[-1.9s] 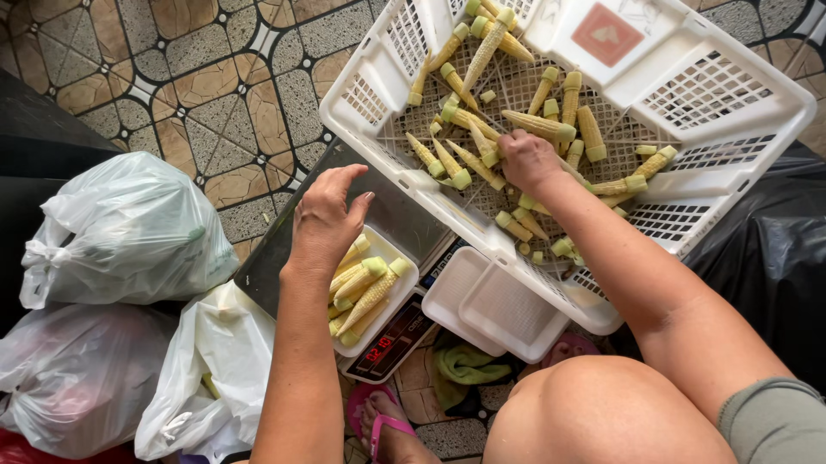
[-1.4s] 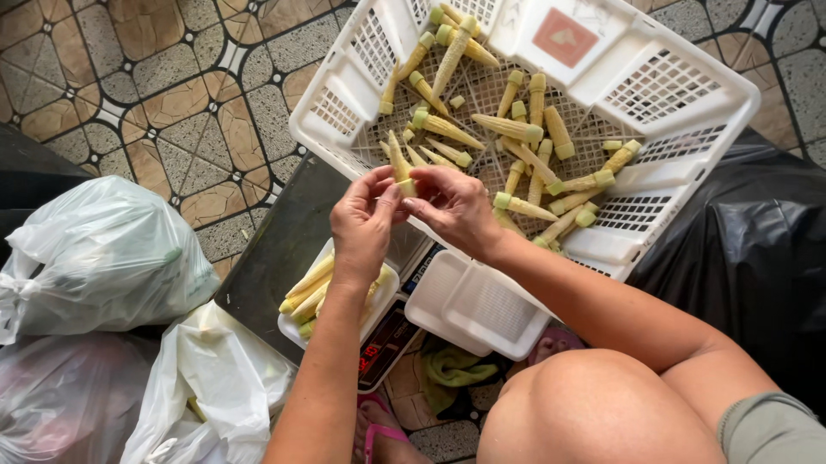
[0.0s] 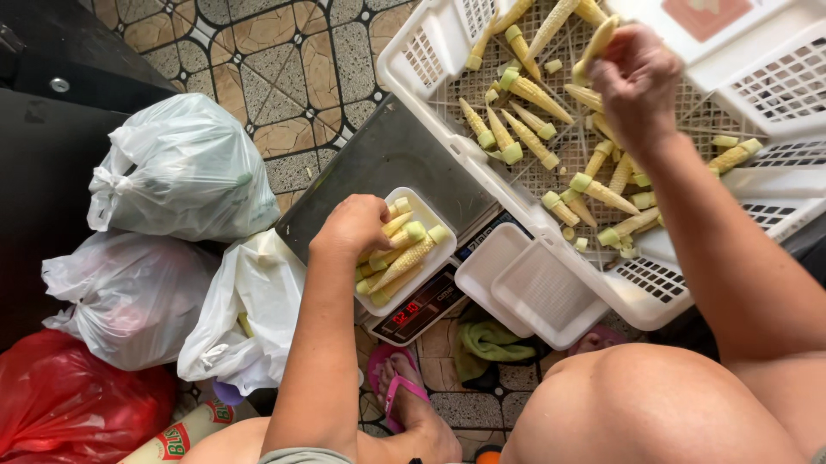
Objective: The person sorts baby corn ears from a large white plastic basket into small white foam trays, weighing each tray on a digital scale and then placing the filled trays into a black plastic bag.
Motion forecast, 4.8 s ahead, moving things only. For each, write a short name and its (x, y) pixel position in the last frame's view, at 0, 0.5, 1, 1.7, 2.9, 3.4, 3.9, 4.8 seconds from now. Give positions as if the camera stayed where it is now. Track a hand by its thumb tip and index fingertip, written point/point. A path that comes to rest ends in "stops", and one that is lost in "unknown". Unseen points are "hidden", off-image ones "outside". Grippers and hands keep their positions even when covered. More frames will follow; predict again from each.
slender baby corn ear: (596, 46) (481, 153) (395, 211) (385, 212) hidden hidden hidden hidden
long pale baby corn ear: (555, 21) (555, 21) (555, 21) (572, 21) (549, 66) stops
thick baby corn ear: (594, 101) (594, 101) hidden hidden (633, 62) (668, 48) (667, 56) (667, 56)
baby corn ear with green stub: (603, 195) (603, 195) (603, 195) (603, 195) (603, 195) (603, 195) (597, 155) (506, 166)
left hand: (391, 249)/(382, 232) (477, 206)/(466, 164) (390, 236)/(375, 230) (390, 191)/(374, 178) (413, 176)/(403, 157) (423, 175)/(413, 156) (425, 173)/(416, 153) (503, 155)/(494, 160)
right hand: (606, 59)/(597, 59) (473, 168)/(480, 151) (566, 70)/(570, 51) (539, 56)/(585, 76) (644, 77)/(652, 63) (656, 103)/(669, 89) (600, 187)/(602, 183) (504, 190)/(501, 153)

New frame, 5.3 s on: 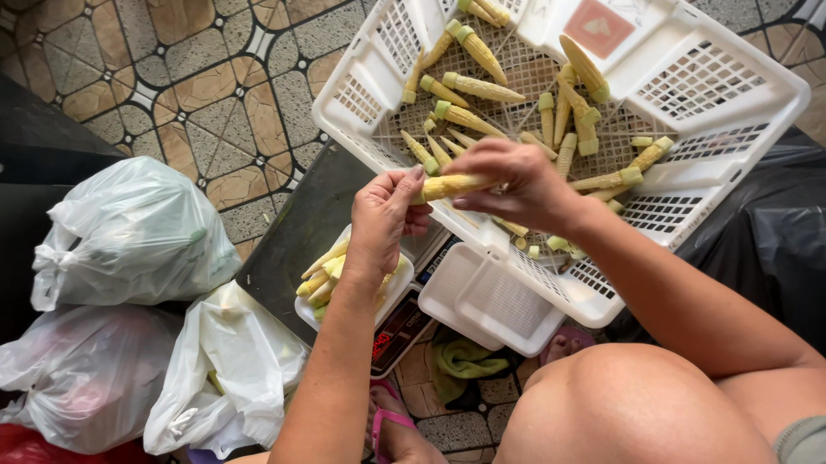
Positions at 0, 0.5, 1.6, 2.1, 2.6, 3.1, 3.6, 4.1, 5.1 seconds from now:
baby corn ear with green stub: (452, 186) (451, 187) (343, 283) hidden hidden hidden hidden hidden hidden
left hand: (420, 168)/(422, 184) (455, 189)/(441, 179) (325, 294)/(320, 285) (335, 308)/(294, 264) outside outside outside (340, 317)/(333, 302) (327, 321)/(312, 300)
right hand: (453, 200)/(444, 179) (473, 174)/(465, 172) (508, 130)/(511, 133) unknown

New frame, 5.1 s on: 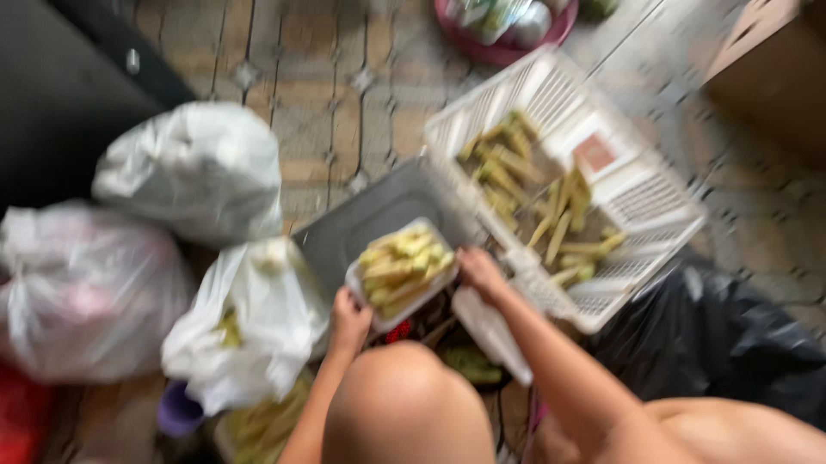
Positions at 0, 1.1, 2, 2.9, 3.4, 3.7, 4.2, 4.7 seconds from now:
white foam tray filled with baby corn: (403, 271) (528, 424) outside outside outside outside outside outside
left hand: (368, 306)/(355, 287) outside/(431, 445) outside/(424, 430) outside/(526, 385) outside/(535, 384) outside/(589, 459) outside outside/(644, 462)
right hand: (455, 248)/(457, 267) (650, 430)/(612, 394) outside outside/(668, 384) (732, 455)/(674, 371) (726, 417)/(773, 376) (644, 433)/(641, 415) (655, 453)/(669, 424)

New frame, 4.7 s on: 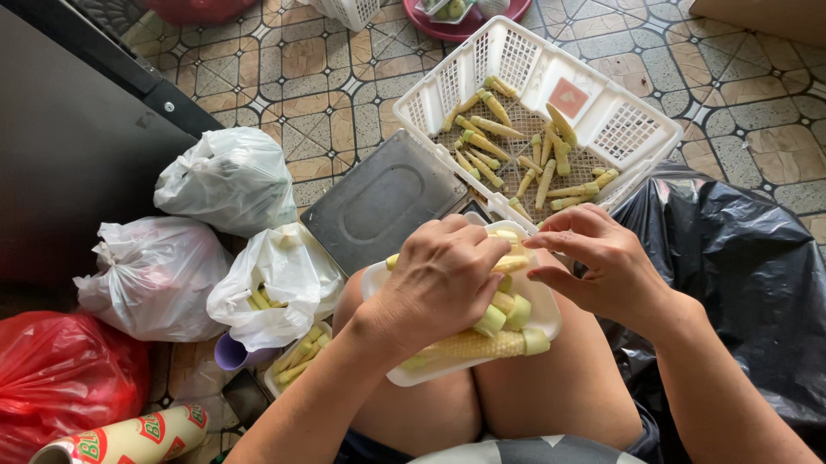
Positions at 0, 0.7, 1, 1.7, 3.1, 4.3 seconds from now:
white foam tray filled with baby corn: (462, 304) (459, 304) (459, 304) (459, 304) (459, 304) (384, 168)
baby corn ear with green stub: (507, 263) (531, 166) (504, 138) (489, 141) (435, 151) (258, 187)
left hand: (496, 270)/(491, 262) (511, 179)/(511, 174) (481, 148)/(482, 151) (476, 149)/(475, 145) (436, 165)/(429, 146) (242, 207)/(248, 201)
right hand: (530, 273)/(528, 242) (575, 149)/(565, 148) (563, 128)/(584, 88) (529, 139)/(527, 114) (552, 155)/(552, 146) (461, 136)/(449, 90)

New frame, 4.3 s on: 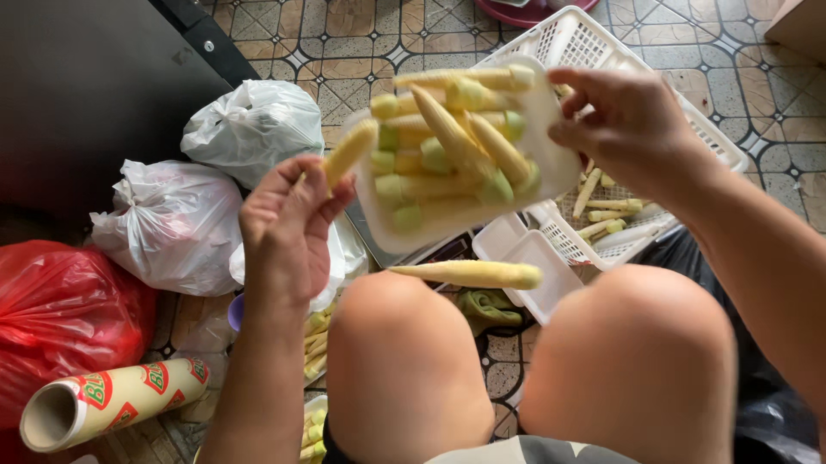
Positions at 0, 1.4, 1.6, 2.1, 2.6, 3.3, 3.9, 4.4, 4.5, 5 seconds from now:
white foam tray filled with baby corn: (458, 152) (422, 191) (422, 191) (422, 191) (422, 191) (399, 194) (395, 190) (398, 199) (398, 198) (416, 232)
white foam tray: (505, 246) (505, 246) (505, 246) (505, 246) (505, 246) (505, 246) (495, 236) (492, 222) (480, 205) (445, 145)
white foam tray: (543, 275) (543, 275) (543, 275) (543, 275) (543, 275) (543, 275) (539, 274) (525, 262) (492, 263) (456, 277)
baby corn ear with green stub: (346, 153) (363, 179) (355, 180) (378, 109) (461, 73) (448, 196) (470, 227) (478, 194) (483, 173) (486, 136)
long baby corn ear: (469, 273) (428, 338) (435, 347) (465, 92) (474, 56) (445, 178) hidden hidden hidden (495, 107)
left hand: (317, 171)/(320, 165) (352, 181)/(351, 180) (345, 183)/(342, 182) (377, 125)/(363, 118) (419, 120)/(411, 93) (425, 211)/(425, 177) (400, 171)/(395, 157) (354, 213)/(345, 198) (356, 215)/(348, 200) (371, 240)/(366, 219)
right hand: (556, 133)/(551, 79) (431, 345)/(425, 347) (428, 333)/(426, 336) (443, 59)/(454, 67) (444, 59)/(458, 58) (442, 191)/(446, 186) (481, 236)/(475, 226) (487, 201)/(482, 192) (487, 184)/(481, 176) (474, 133)/(483, 128)

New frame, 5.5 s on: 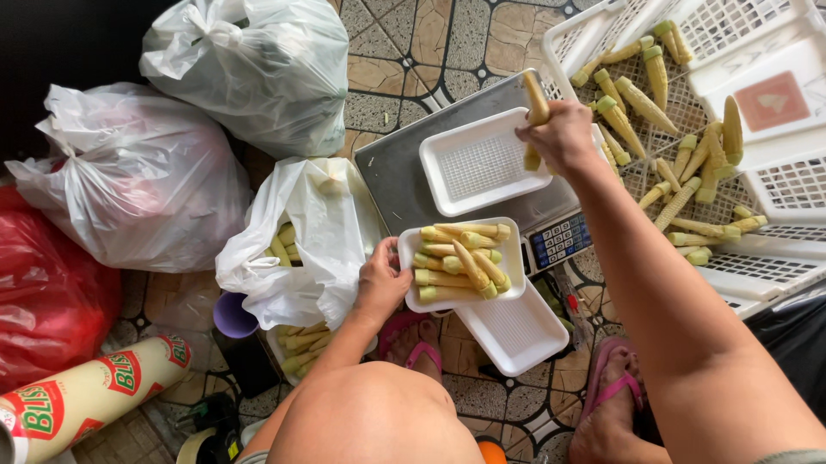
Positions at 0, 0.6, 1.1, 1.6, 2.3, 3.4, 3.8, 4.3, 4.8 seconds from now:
baby corn ear with green stub: (537, 164) (475, 174) (480, 178) (484, 181) (506, 170) (464, 165) stops
long baby corn ear: (534, 116) (511, 157) (497, 141) (469, 143) stops
short baby corn ear: (490, 269) (490, 269) (490, 269) (490, 269) (490, 269) (516, 146) (505, 142) (455, 214) (431, 238)
left hand: (405, 274)/(400, 244) (401, 259)/(390, 222) (406, 259)/(403, 249) stops
right hand: (520, 136)/(526, 121) (484, 164)/(495, 160) (498, 127)/(523, 117) (497, 129)/(503, 143) (514, 193)/(503, 179) (490, 144)/(496, 153) (482, 147)/(488, 153) (448, 226)/(444, 212) (435, 248)/(430, 235)

